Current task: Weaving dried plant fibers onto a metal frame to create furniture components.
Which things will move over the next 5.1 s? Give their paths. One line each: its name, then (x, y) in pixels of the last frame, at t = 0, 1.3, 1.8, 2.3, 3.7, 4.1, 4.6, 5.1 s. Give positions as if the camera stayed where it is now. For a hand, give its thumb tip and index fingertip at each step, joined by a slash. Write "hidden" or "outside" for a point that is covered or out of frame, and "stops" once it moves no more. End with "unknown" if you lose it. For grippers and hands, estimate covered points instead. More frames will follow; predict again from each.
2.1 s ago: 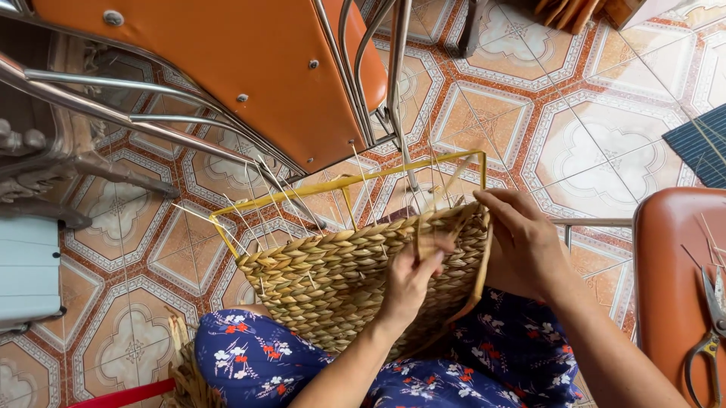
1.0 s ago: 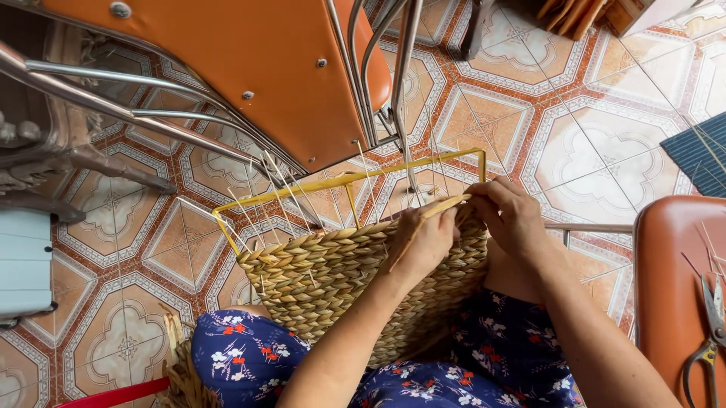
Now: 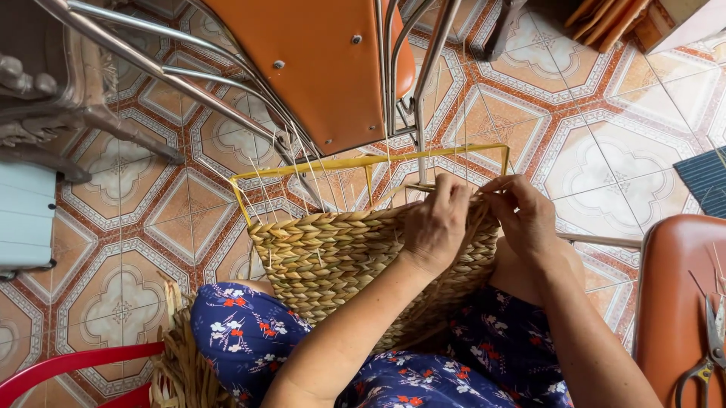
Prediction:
woven fiber panel on yellow metal frame: (372, 261) hidden hidden (401, 246) (366, 266) (362, 268) stops
long dried fiber strand: hidden hidden hidden (40, 302) (480, 249) (447, 250) (408, 251) (490, 284)
left hand: (468, 195)/(464, 189) (211, 355)/(209, 354) (193, 366)/(190, 361) (51, 322)/(50, 301) (481, 223)/(478, 210) (455, 223)/(453, 214) (451, 213)/(459, 199) (464, 226)/(465, 218)

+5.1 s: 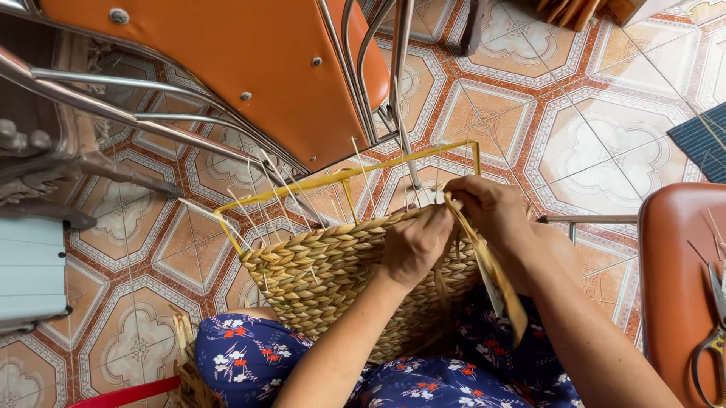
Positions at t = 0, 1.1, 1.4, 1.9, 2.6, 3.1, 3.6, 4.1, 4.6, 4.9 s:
long dried fiber strand: (488, 266) (396, 224) (399, 219) (388, 234) (372, 256) (467, 254) (320, 179) (344, 205) (345, 206) (333, 191)
left hand: (455, 214)/(455, 206) (442, 226)/(439, 218) (452, 225)/(441, 223) (434, 209)/(429, 200) (435, 200)/(436, 189) (442, 223)/(444, 210) (415, 205)/(404, 183) (402, 226)/(398, 221) (428, 225)/(414, 206) (391, 219)/(392, 226)
right hand: (454, 195)/(450, 187) (452, 194)/(451, 187) (451, 201)/(452, 188) (467, 192)/(460, 180) (447, 190)/(444, 186) (436, 194)/(431, 184) (434, 195)/(426, 186) (433, 194)/(433, 189) (456, 179)/(452, 172) (422, 216)/(412, 199)

